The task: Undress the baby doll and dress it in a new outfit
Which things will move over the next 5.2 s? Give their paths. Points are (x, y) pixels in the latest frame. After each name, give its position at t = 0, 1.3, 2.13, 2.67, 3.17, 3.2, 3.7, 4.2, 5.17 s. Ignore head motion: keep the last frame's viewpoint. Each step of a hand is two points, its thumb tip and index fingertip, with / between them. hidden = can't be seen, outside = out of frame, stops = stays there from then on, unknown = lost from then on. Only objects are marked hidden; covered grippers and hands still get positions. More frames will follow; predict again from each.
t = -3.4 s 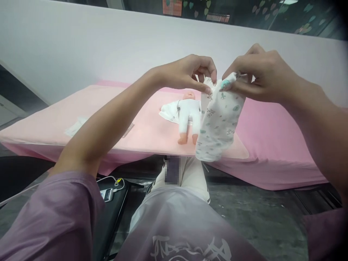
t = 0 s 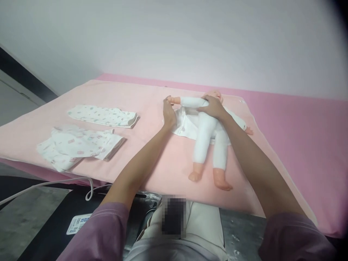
baby doll with white body: (213, 122) (204, 123) (205, 122) (275, 127) (326, 142) stops
white patterned baby shirt: (186, 123) (225, 133) (202, 123) (202, 123) (202, 123) (202, 123) (202, 123) (203, 125) (204, 127)
left hand: (172, 101)/(172, 96) (218, 114)/(215, 105) (186, 113)/(179, 109) (245, 110)/(232, 109) (292, 121)/(284, 120) (291, 120)/(285, 119) (225, 124)/(222, 120) (170, 122)/(166, 123) (195, 115)/(190, 109)
right hand: (199, 110)/(200, 101) (237, 123)/(233, 118) (225, 121)/(231, 119) (300, 115)/(312, 123) unknown

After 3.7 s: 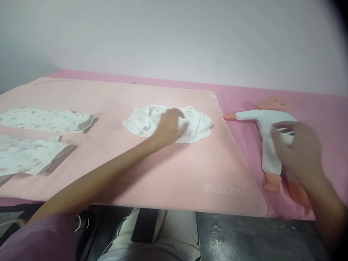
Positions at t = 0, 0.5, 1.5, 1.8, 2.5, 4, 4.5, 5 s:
white patterned baby shirt: (166, 123) (168, 125) (174, 126) (173, 124) (144, 122) (149, 153) (90, 192) (119, 171)
left hand: (185, 123)/(184, 119) (133, 123)/(128, 125) (163, 114)/(160, 108) (162, 103)/(157, 103) (69, 48)/(80, 35) unknown
right hand: (263, 133)/(263, 131) (204, 131)/(210, 134) (184, 115)/(190, 114) unknown

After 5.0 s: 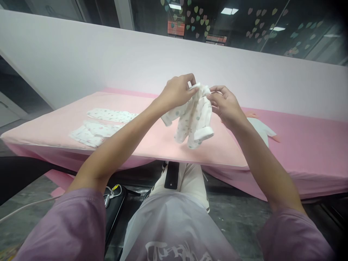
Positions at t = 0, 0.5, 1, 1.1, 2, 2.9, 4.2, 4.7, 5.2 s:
white patterned baby shirt: (194, 117) (188, 123) (201, 117) (203, 116) (116, 117) (119, 118) (168, 115) (179, 121) (179, 112)
left hand: (200, 90)/(195, 88) (200, 104)/(197, 99) (198, 108)/(194, 101) (191, 119)/(187, 114) (105, 116)/(92, 116) (116, 114)/(103, 116) (166, 101)/(167, 102) unknown
right hand: (203, 93)/(209, 92) (195, 107)/(200, 92) (201, 96)/(201, 96) (201, 97)/(201, 97) (134, 104)/(135, 99) (133, 117)/(134, 119) (163, 95)/(165, 100) (184, 92)/(186, 99) (199, 98)/(205, 100)

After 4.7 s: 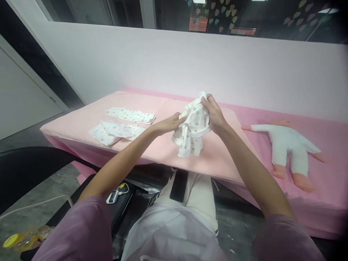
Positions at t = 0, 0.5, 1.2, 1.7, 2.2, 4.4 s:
white patterned baby shirt: (192, 127) (193, 117) (197, 120) (195, 115) (180, 112) (131, 114)
right hand: (201, 95)/(202, 102) (219, 102)/(227, 105) (221, 93)/(226, 101) (214, 68)/(205, 87) (178, 110)/(184, 88) (181, 194)/(183, 194)

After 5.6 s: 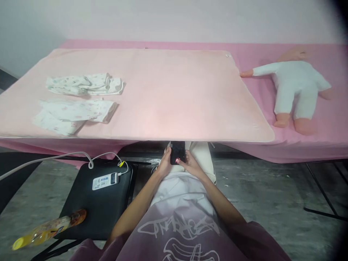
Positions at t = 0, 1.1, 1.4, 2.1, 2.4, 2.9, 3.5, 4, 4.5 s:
left hand: (172, 147)/(175, 147) (171, 154)/(178, 150) (170, 160)/(175, 153) (171, 162)/(175, 149) (171, 163)/(175, 150) (170, 161)/(175, 150) (170, 158)/(175, 150) (173, 159)/(175, 150) (173, 163)/(175, 150)
right hand: (176, 160)/(180, 154) (179, 164)/(183, 149) (174, 174)/(180, 151) (178, 165)/(180, 151) (178, 165)/(179, 151) (176, 169)/(180, 152) (175, 163)/(180, 153) (180, 162)/(181, 153) (175, 163)/(181, 153)

